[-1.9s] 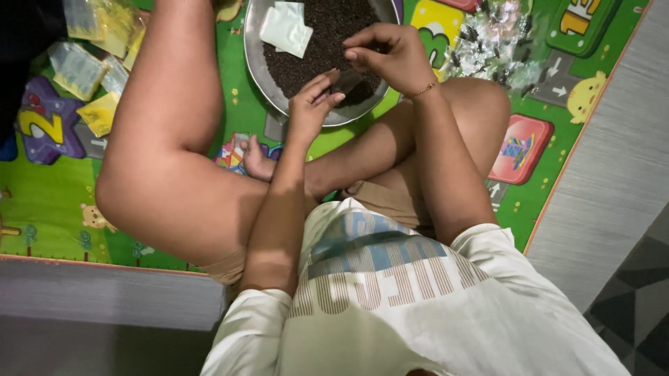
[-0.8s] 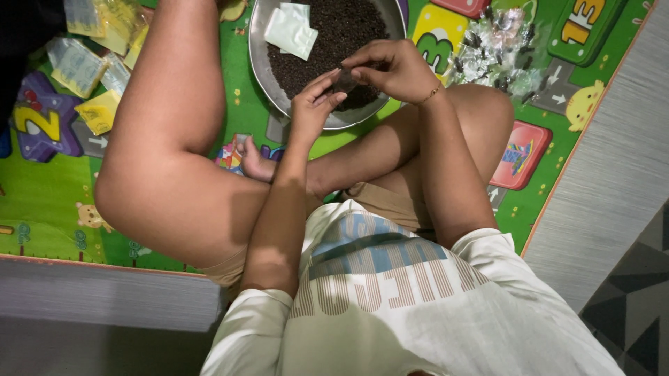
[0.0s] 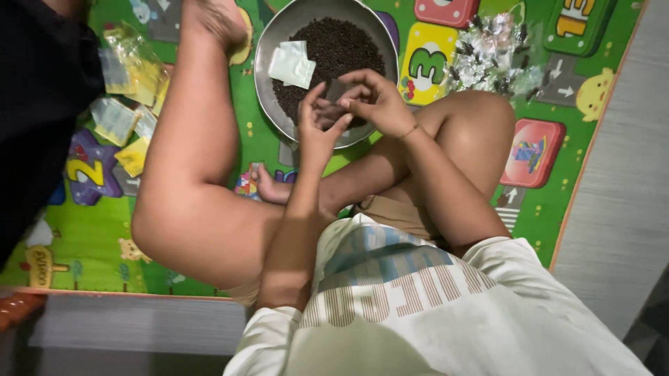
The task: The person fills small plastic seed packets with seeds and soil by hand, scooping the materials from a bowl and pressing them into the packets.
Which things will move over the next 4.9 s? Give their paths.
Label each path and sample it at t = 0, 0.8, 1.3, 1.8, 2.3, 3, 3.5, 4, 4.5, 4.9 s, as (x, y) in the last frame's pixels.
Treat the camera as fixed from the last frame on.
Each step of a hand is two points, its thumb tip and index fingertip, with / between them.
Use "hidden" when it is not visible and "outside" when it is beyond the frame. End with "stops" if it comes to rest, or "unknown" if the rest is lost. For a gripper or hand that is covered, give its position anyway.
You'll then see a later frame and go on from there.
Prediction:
left hand: (350, 117)/(322, 85) (335, 115)/(335, 107) (331, 113)/(328, 108) (331, 114)/(328, 107) (330, 114)/(326, 107) (322, 108)/(318, 102) (331, 115)/(327, 107) stops
right hand: (342, 103)/(342, 81) (347, 105)/(340, 77) (355, 97)/(352, 97) (364, 68)/(363, 61) (355, 83)/(347, 76) (352, 68)/(352, 66) (335, 89)/(337, 82) stops

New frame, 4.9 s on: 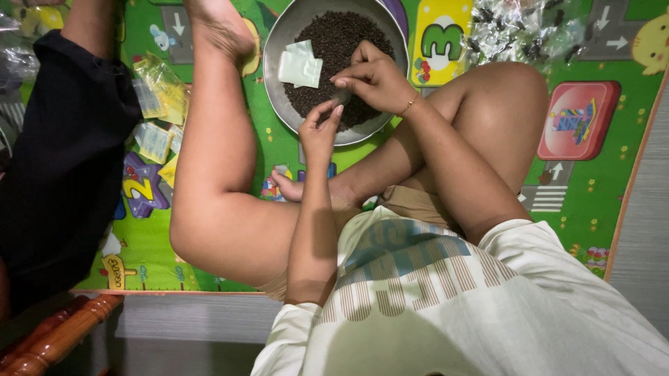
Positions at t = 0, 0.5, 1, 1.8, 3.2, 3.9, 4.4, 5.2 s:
small clear plastic packet: (340, 96) (335, 95) (332, 92) (339, 104) (335, 108) (339, 108) stops
left hand: (339, 110)/(335, 102) (324, 103)/(325, 97) (325, 103)/(329, 98) (331, 107)/(328, 97) (321, 102)/(323, 101) (324, 104)/(319, 90) (327, 105)/(326, 101) (332, 107)/(329, 105)
right hand: (337, 83)/(330, 75) (349, 82)/(337, 72) (340, 99)/(338, 96) (337, 101)/(332, 93) (332, 103)/(331, 97) (333, 103)/(336, 102) stops

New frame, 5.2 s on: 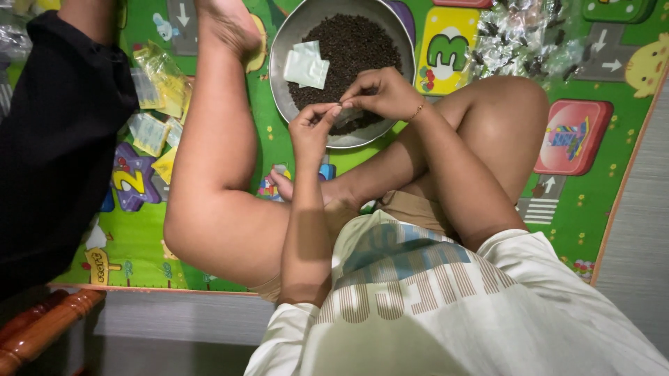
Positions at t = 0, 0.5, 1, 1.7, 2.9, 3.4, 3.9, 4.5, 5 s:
right hand: (345, 105)/(341, 101) (349, 105)/(347, 103) (354, 94)/(359, 89) (341, 104)/(347, 97) (345, 107)/(349, 106) (354, 101)/(352, 102) (354, 104)/(352, 106) (356, 101)/(362, 100) (352, 96)/(354, 95)

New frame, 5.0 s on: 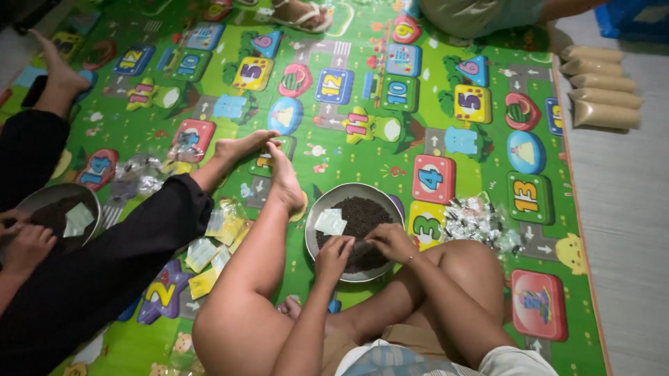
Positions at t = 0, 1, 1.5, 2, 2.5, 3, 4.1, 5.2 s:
left hand: (352, 241)/(354, 239) (364, 249)/(364, 249) (354, 246)/(355, 245) (359, 251)/(360, 250) (359, 265)/(351, 245) (354, 263)/(351, 257) (348, 241)/(325, 229) (343, 239)/(343, 238)
right hand: (365, 241)/(366, 241) (365, 248)/(367, 245) (364, 248)/(363, 235) (371, 247)/(376, 245) (451, 222)/(465, 200) (344, 237)/(336, 224) (354, 238)/(355, 236) (354, 254)/(354, 237)

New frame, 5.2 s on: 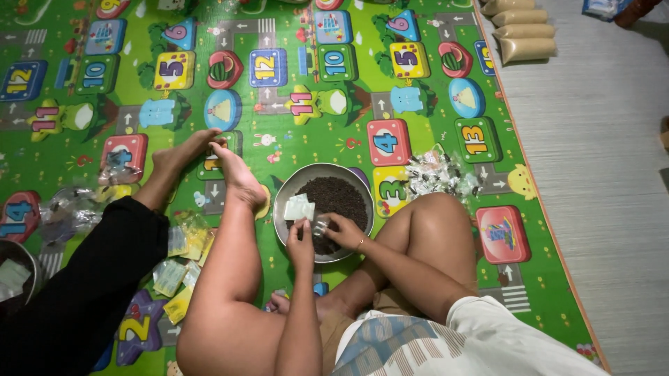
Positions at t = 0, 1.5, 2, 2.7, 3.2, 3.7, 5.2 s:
small clear plastic packet: (321, 226) (320, 232) (325, 234) (334, 236) (336, 238) (337, 234) (331, 229)
left hand: (306, 220)/(307, 219) (321, 231)/(316, 230) (327, 234)/(323, 228) (333, 232)/(337, 227) (341, 242)/(339, 230) (180, 149)/(204, 124) (333, 235)/(325, 225)
right hand: (320, 231)/(317, 215) (326, 228)/(326, 224) (333, 239)/(325, 232) (334, 241)/(328, 239) (337, 241)/(334, 243) (334, 239)/(329, 238) (333, 219)/(334, 216)

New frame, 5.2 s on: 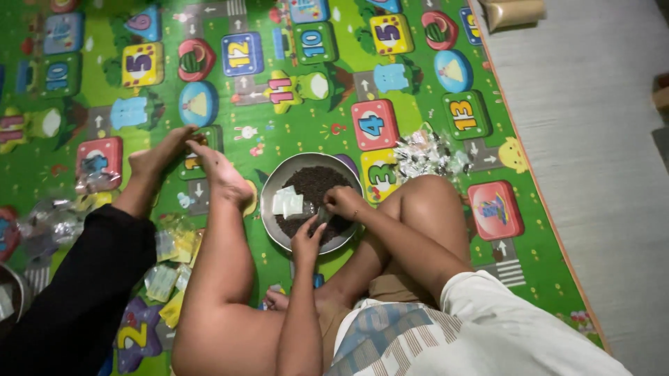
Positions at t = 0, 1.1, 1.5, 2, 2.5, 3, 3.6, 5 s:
right hand: (324, 206)/(325, 203) (321, 209)/(318, 203) (322, 208)/(319, 202) (325, 211)/(321, 206) (327, 211)/(322, 206) (323, 211)/(318, 205) (320, 212)/(313, 200) (317, 217)/(314, 212)

